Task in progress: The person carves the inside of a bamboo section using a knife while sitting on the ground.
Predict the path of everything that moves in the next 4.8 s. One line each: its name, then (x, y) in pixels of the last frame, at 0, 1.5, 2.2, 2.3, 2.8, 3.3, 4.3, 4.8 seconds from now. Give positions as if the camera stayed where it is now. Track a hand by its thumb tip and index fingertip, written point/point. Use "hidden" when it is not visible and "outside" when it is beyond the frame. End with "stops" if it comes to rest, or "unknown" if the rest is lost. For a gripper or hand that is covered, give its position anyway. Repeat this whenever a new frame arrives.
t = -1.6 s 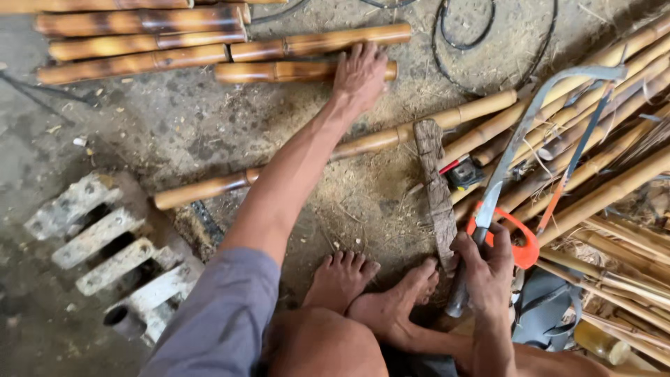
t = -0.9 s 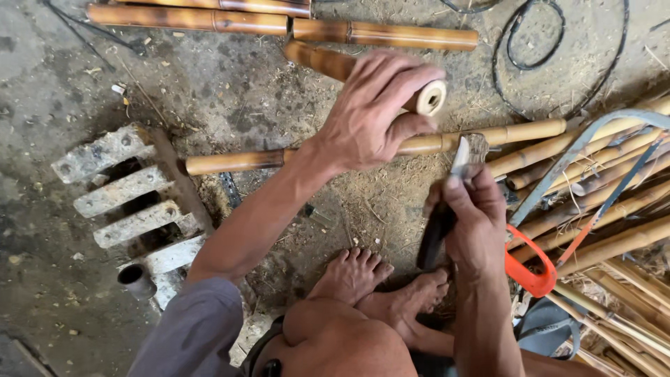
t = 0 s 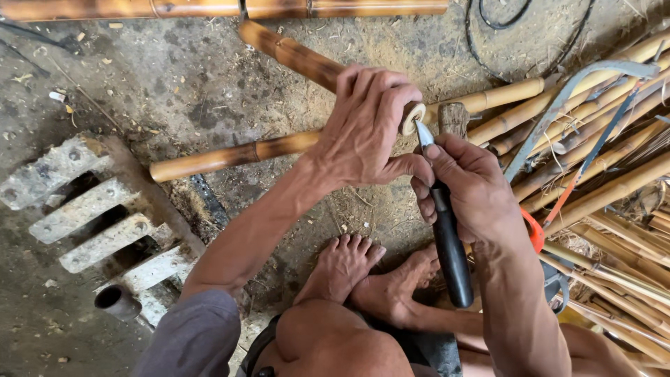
short scorched bamboo section: (330, 73) (331, 71) (330, 70) (326, 70) (318, 73) (321, 56) (316, 68) (320, 69)
black-handled carving knife: (444, 220) (423, 194) (421, 188) (422, 188) (417, 128) (431, 182) (418, 177) (430, 189)
left hand: (429, 181)/(414, 100) (434, 157)/(415, 95) (415, 144)/(413, 98) (413, 144)/(410, 100) (417, 157)/(404, 109) (421, 138)/(403, 72) (420, 158)/(395, 104) (409, 144)/(401, 89)
right hand: (425, 148)/(427, 168) (428, 134)/(421, 150) (425, 124)/(412, 130) (424, 126)/(411, 127) (412, 132)/(405, 134) (425, 120)/(419, 140) (414, 125)/(409, 144) (416, 122)/(411, 151)

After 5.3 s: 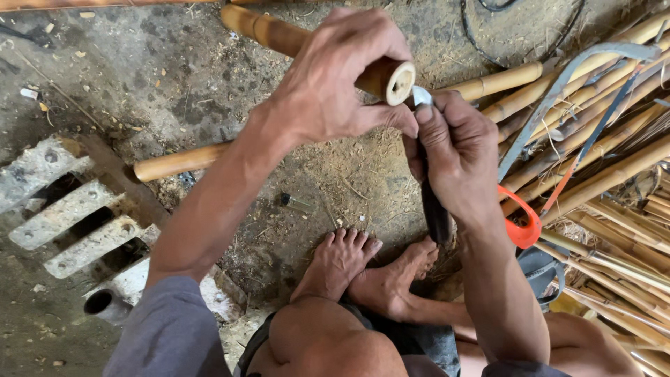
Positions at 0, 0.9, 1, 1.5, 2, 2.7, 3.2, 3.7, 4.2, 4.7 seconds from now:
short scorched bamboo section: (309, 48) (305, 54) (304, 54) (302, 57) (303, 44) (306, 58) (304, 57) (306, 60) stops
black-handled carving knife: (428, 178) (422, 173) (423, 171) (421, 130) (443, 174) (423, 122) (435, 190) (437, 196) (428, 173) (435, 192)
left hand: (427, 126)/(396, 64) (424, 146)/(393, 85) (420, 151)/(389, 92) (407, 139)/(366, 121) (415, 139)/(409, 65) (432, 152)/(387, 111) (424, 166)/(400, 87) (425, 156)/(404, 86) (426, 149)/(401, 90) (415, 164)/(395, 100)
right hand: (419, 108)/(416, 134) (412, 107)/(411, 133) (412, 109)/(412, 135) (402, 121)/(397, 121) (420, 111)/(416, 139) (401, 125)/(410, 130) (416, 128)/(410, 153) (412, 133)/(405, 157) (405, 117)/(411, 144) (406, 130)/(406, 157)

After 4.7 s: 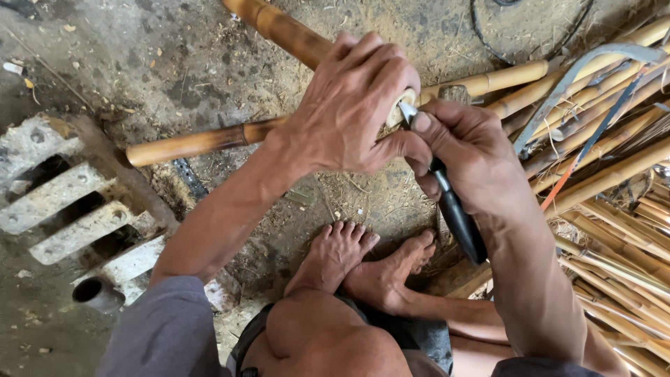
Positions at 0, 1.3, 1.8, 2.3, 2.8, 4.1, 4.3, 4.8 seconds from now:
short scorched bamboo section: (316, 51) (309, 51) (295, 107) (324, 57) (311, 83) (315, 75) stops
black-handled carving knife: (445, 188) (426, 181) (383, 243) (429, 188) (446, 201) (462, 199) (469, 167) (446, 160)
left hand: (427, 159)/(407, 93) (409, 180)/(404, 94) (293, 36)/(258, 5) (396, 116)/(418, 68) (412, 169)/(413, 102) (436, 171)/(410, 105) (434, 147)/(413, 107) (435, 147)/(413, 106)
right hand: (418, 124)/(416, 152) (421, 115)/(405, 126) (351, 191)/(344, 185) (436, 145)/(423, 136) (418, 154)/(415, 171) (425, 154)/(420, 172) (429, 141)/(443, 156) (426, 142)/(441, 175)

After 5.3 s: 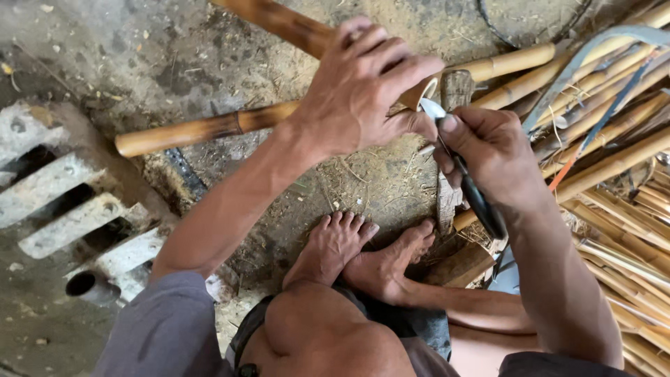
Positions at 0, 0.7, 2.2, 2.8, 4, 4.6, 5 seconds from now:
black-handled carving knife: (463, 173) (439, 112) (454, 142) (466, 130) (459, 160) (450, 108) (484, 164)
left hand: (435, 136)/(438, 60) (439, 109)/(411, 85) (456, 141)/(414, 67) (429, 118)/(399, 94) (447, 139)/(405, 67) (443, 130)/(421, 64) (453, 150)/(411, 73)
right hand: (438, 122)/(443, 153) (433, 116)/(443, 136) (434, 109)/(442, 142) (439, 107)/(441, 120) (432, 116)/(441, 152) (448, 99)/(451, 133) (443, 116)/(455, 153)

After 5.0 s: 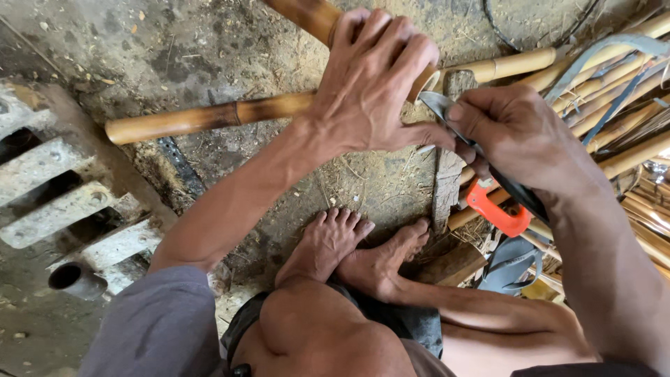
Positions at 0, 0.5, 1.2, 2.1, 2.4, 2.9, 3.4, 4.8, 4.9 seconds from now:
short scorched bamboo section: (333, 28) (332, 36) (327, 28) (318, 20) (325, 24) stops
black-handled carving knife: (487, 162) (508, 127) (482, 118) (470, 150) (459, 115) (479, 141) (500, 116) (456, 116) (468, 153)
left hand: (459, 147)/(418, 66) (454, 106)/(418, 73) (455, 104)/(418, 67) (444, 130)/(420, 42) (433, 96)/(422, 49) (479, 133)/(420, 55) (457, 109)/(406, 80) (444, 120)/(429, 48) (442, 123)/(420, 53)
right hand: (447, 113)/(458, 150) (465, 92)/(467, 119) (464, 89)/(461, 106) (439, 101)/(445, 137) (435, 90)/(470, 132) (437, 107)/(457, 135) (460, 83)/(470, 103) (442, 94)/(458, 139) (442, 99)/(449, 139)

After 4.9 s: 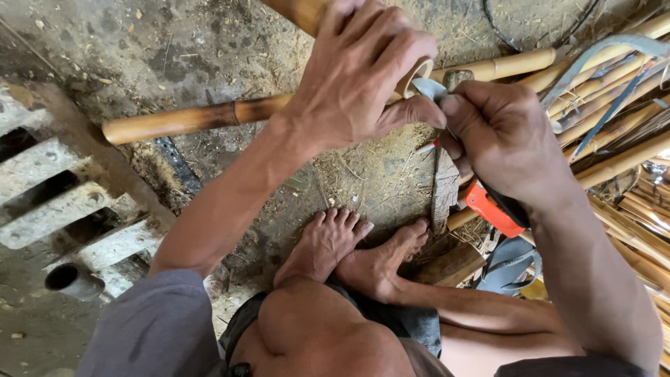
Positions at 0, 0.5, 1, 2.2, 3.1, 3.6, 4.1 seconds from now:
short scorched bamboo section: (325, 23) (327, 28) (328, 19) (329, 26) (164, 90) outside outside
black-handled carving knife: (469, 155) (499, 131) (503, 122) (537, 125) (431, 177) (411, 249) (405, 244)
left hand: (443, 125)/(422, 54) (445, 101)/(422, 66) (458, 93)/(431, 49) (446, 143)/(398, 85) (258, 44)/(252, 12) (192, 12)/outside outside
right hand: (443, 101)/(450, 140) (462, 89)/(467, 113) (471, 73)/(471, 94) (453, 94)/(474, 102) (430, 172)/(425, 180) (377, 219)/(386, 226) (374, 213)/(382, 220)

